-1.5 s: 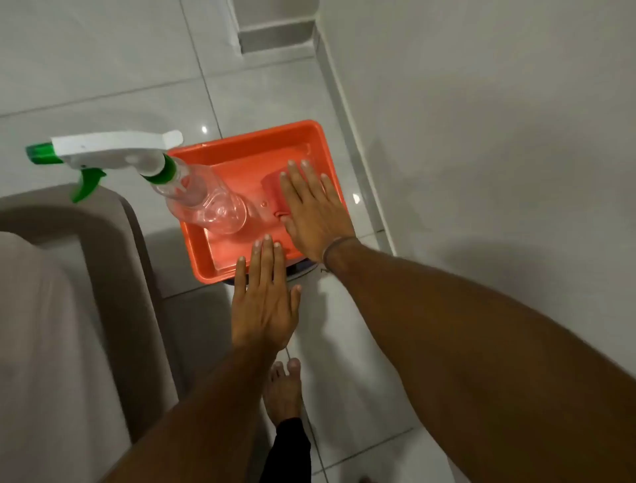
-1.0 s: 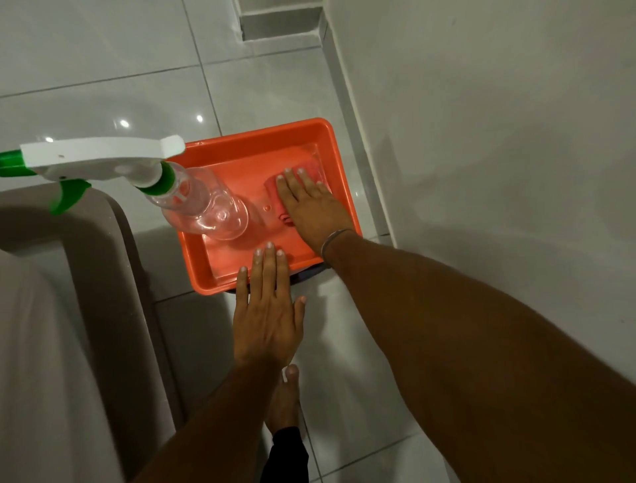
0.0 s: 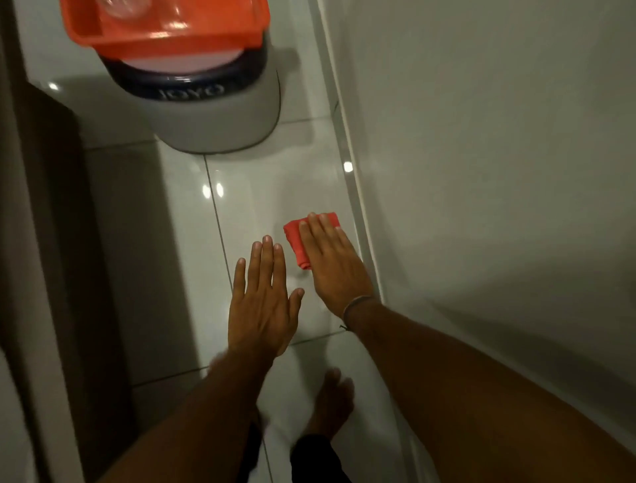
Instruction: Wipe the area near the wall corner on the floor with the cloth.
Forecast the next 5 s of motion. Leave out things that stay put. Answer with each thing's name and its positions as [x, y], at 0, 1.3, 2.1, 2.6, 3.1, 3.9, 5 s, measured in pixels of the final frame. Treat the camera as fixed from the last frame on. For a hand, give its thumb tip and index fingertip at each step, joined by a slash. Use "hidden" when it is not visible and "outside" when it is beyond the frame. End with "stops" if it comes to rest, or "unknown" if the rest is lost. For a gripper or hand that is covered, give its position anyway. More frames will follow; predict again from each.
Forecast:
folded red cloth: [314, 239] [329, 210] [344, 258] [346, 267] [340, 239] [349, 281] [360, 329]
left hand: [301, 287]/[275, 247] [299, 270]/[284, 243] stops
right hand: [312, 264]/[307, 223] [316, 223]/[325, 199] [332, 271]/[342, 247] [334, 279]/[346, 258] [328, 252]/[341, 228] [341, 291]/[351, 272] [349, 330]/[359, 311]

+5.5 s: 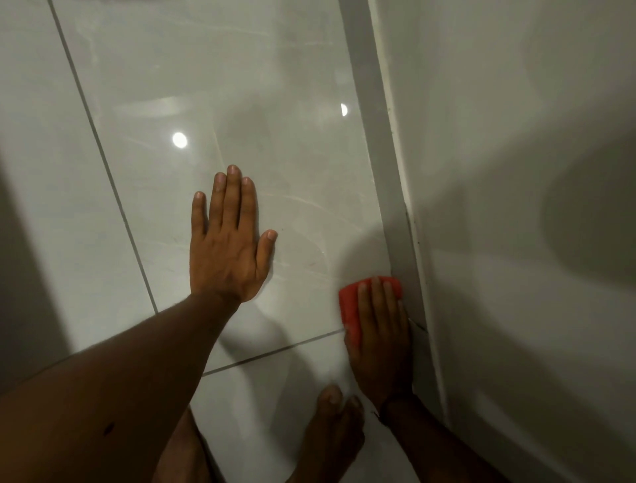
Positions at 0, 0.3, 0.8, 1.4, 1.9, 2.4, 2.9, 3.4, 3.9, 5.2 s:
folded red cloth: [372, 308] [365, 275] [359, 251] [348, 200] [337, 149] [332, 125] [328, 97] [336, 141] [352, 209] [405, 62]
right hand: [353, 319]/[369, 283] [343, 296]/[360, 260] [341, 263]/[358, 229] [331, 218]/[348, 178] [319, 175]/[339, 133] [310, 145]/[331, 100] [302, 116]/[324, 70] [312, 158]/[333, 113] [334, 229]/[354, 194] [360, 133]/outside

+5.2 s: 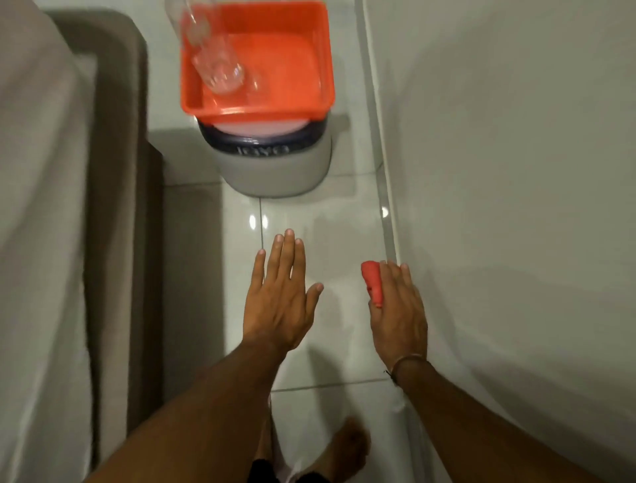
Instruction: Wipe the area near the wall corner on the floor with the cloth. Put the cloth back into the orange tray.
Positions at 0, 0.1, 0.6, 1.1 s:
folded red cloth: [384, 284] [378, 253] [283, 32] [288, 66]
left hand: [318, 280]/[294, 237] [314, 242]/[289, 198] [272, 106]/[249, 73] [276, 122]/[258, 92]
right hand: [372, 298]/[387, 264] [362, 261]/[379, 224] [277, 42]/[287, 9] [260, 80]/[285, 46]

